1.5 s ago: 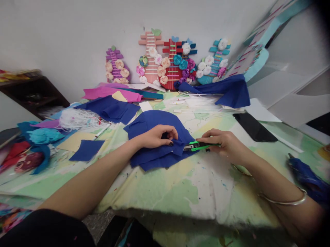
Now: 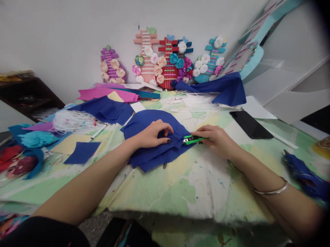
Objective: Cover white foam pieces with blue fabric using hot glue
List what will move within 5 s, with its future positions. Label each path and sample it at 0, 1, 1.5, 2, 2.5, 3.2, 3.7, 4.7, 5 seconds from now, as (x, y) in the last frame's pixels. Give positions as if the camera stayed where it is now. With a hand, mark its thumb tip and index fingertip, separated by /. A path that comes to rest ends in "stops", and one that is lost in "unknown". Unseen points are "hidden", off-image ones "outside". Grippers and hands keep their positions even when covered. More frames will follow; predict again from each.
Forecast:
left hand: (171, 141)/(172, 135) (171, 138)/(178, 130) (172, 138)/(178, 129) (173, 137)/(178, 129) (172, 137)/(178, 129) (166, 138)/(172, 124) (168, 141)/(171, 123) unknown

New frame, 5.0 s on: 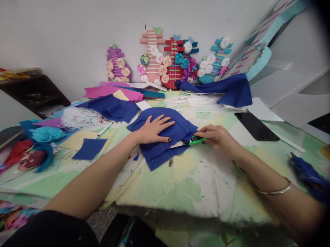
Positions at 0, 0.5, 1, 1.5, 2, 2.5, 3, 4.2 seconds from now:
green utility knife: (195, 141) (193, 142) (193, 144) (213, 120) (220, 126) (240, 134) stops
white foam piece wrapped in blue fabric: (161, 135) (161, 135) (161, 135) (161, 135) (161, 135) (161, 135) (170, 135) (196, 64)
blue fabric scrap strip: hidden hidden hidden hidden (127, 114) (108, 134) stops
right hand: (204, 138)/(193, 137) (205, 139)/(191, 137) (206, 141)/(193, 139) (220, 128)/(214, 119) (227, 132)/(221, 125) (212, 130)/(205, 123) (213, 131)/(205, 126) (228, 124)/(219, 117)

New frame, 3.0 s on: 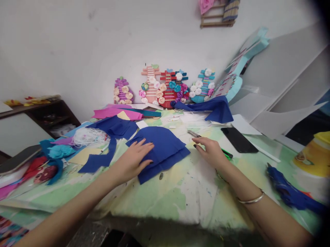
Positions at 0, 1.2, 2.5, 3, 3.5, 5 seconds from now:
white foam piece wrapped in blue fabric: (159, 150) (171, 102) (193, 115) (188, 121) (174, 143) (166, 170)
blue hot glue gun: (286, 191) (286, 191) (286, 191) (286, 191) (286, 191) (323, 201)
left hand: (151, 160)/(157, 149) (167, 91)/(162, 99) (177, 91)/(191, 68) (164, 76)/(156, 71) (170, 101)/(174, 104) (187, 177)/(194, 179)
right hand: (197, 145)/(191, 141) (204, 140)/(197, 133) (222, 88)/(220, 79) (228, 87)/(224, 75) (231, 123)/(228, 115) (323, 214)/(320, 200)

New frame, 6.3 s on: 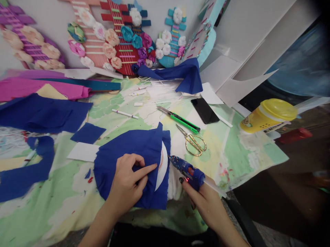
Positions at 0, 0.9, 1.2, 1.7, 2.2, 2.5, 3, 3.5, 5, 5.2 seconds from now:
blue hot glue gun: (189, 173) (190, 183) (190, 189) (189, 200) (189, 211) (218, 178) (231, 144) (232, 147) stops
left hand: (144, 169)/(157, 165) (145, 168)/(157, 167) (146, 168)/(157, 168) (145, 169)/(157, 168) (145, 167)/(154, 165) (142, 167)/(148, 163) (148, 180)/(159, 185) (167, 195)/(164, 192) (162, 181)/(160, 188) (161, 181)/(159, 188)
right hand: (184, 178)/(186, 185) (188, 191)/(188, 197) (189, 196)/(190, 205) (186, 205)/(190, 216) (187, 216)/(191, 226) (214, 184)/(216, 178) (232, 150)/(232, 143) (178, 137)/(165, 140) (168, 147)/(165, 150) (169, 146)/(165, 150)

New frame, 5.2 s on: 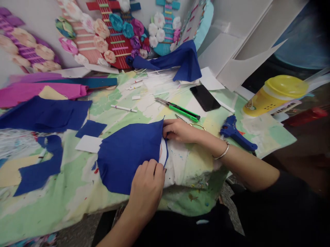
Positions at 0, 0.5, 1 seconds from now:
left hand: (162, 169)/(161, 175) (158, 173)/(158, 179) (153, 177)/(154, 182)
right hand: (169, 136)/(165, 140) (169, 141)/(163, 143) (161, 161)/(156, 150)

